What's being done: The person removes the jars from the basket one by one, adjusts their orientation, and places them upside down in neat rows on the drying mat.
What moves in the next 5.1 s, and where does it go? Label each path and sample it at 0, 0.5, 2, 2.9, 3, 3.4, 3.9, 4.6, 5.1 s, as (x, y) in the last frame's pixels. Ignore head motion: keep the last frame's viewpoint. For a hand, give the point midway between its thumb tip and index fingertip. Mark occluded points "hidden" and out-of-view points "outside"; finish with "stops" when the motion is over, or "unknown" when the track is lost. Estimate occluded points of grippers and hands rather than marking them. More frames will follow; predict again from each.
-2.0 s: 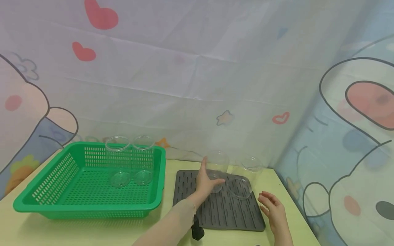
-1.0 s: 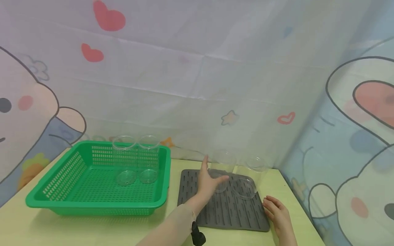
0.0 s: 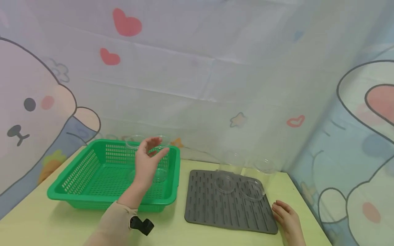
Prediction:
clear plastic jar: (137, 159) (137, 159) (137, 159) (137, 159) (136, 159) (132, 158) (128, 156) (136, 137) (148, 131)
left hand: (165, 142) (130, 133) (132, 142) (141, 147) (140, 147) (135, 144) (131, 138) (137, 122) (153, 120)
right hand: (267, 196) (266, 197) (266, 198) (266, 198) (266, 198) (266, 198) (270, 194) (276, 185) (269, 180)

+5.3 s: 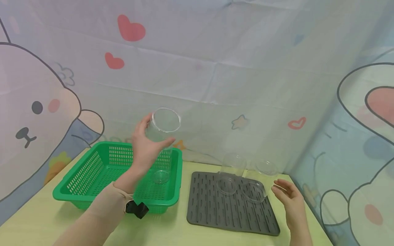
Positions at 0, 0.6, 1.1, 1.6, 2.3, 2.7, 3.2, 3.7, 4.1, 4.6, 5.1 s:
clear plastic jar: (161, 133) (183, 147) (197, 161) (206, 170) (210, 177) (212, 177) (220, 172) (224, 167) (219, 169) (216, 171) (215, 171)
left hand: (165, 125) (193, 143) (209, 158) (217, 169) (220, 175) (221, 178) (221, 172) (199, 161) (207, 165) stops
right hand: (267, 179) (258, 172) (242, 172) (233, 175) (229, 178) (231, 177) (239, 174) (244, 173) (239, 174) (236, 175) (235, 175)

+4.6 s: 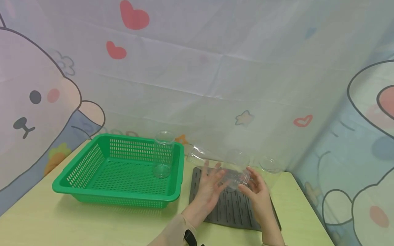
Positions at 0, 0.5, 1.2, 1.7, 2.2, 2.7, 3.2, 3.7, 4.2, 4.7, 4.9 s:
clear plastic jar: (219, 167) (217, 168) (207, 159) (212, 154) (210, 155) (210, 157) (210, 161) stops
left hand: (212, 162) (212, 163) (208, 155) (210, 154) (208, 153) (208, 155) stops

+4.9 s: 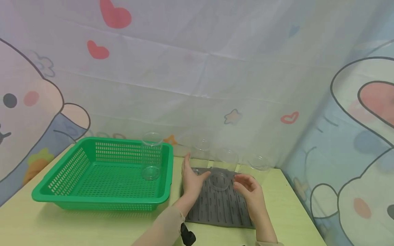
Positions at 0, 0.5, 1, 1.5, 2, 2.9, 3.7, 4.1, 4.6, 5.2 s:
clear plastic jar: (151, 156) (151, 156) (151, 156) (151, 156) (151, 156) (151, 156) (151, 156) (149, 154) (144, 145) (152, 141)
left hand: (198, 158) (193, 146) (164, 135) (143, 132) (142, 137) (151, 145) (154, 146) (151, 142) (147, 133) (162, 137)

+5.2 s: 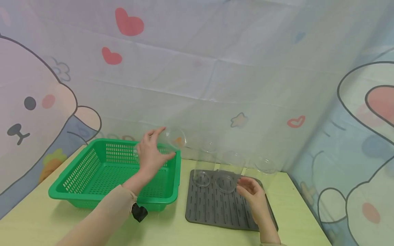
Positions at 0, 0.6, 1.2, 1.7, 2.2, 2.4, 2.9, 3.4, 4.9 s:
clear plastic jar: (161, 143) (173, 154) (191, 167) (199, 172) (200, 173) (201, 173) (213, 170) (219, 164) (206, 170)
left hand: (171, 139) (188, 152) (203, 165) (209, 172) (209, 173) (210, 174) (210, 168) (189, 157) (196, 162)
right hand: (234, 178) (232, 174) (224, 175) (219, 176) (220, 177) (221, 177) (230, 173) (237, 171) (226, 174)

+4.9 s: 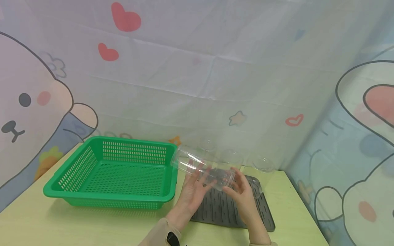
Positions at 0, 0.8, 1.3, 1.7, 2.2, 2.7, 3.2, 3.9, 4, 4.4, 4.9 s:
clear plastic jar: (204, 168) (208, 167) (220, 166) (229, 173) (248, 184) (259, 192) (262, 194) (263, 196) stops
left hand: (194, 160) (198, 159) (209, 157) (225, 165) (245, 178) (254, 185) (257, 187) stops
right hand: (224, 172) (230, 172) (247, 169) (263, 170) (272, 172) (282, 175) (288, 176) stops

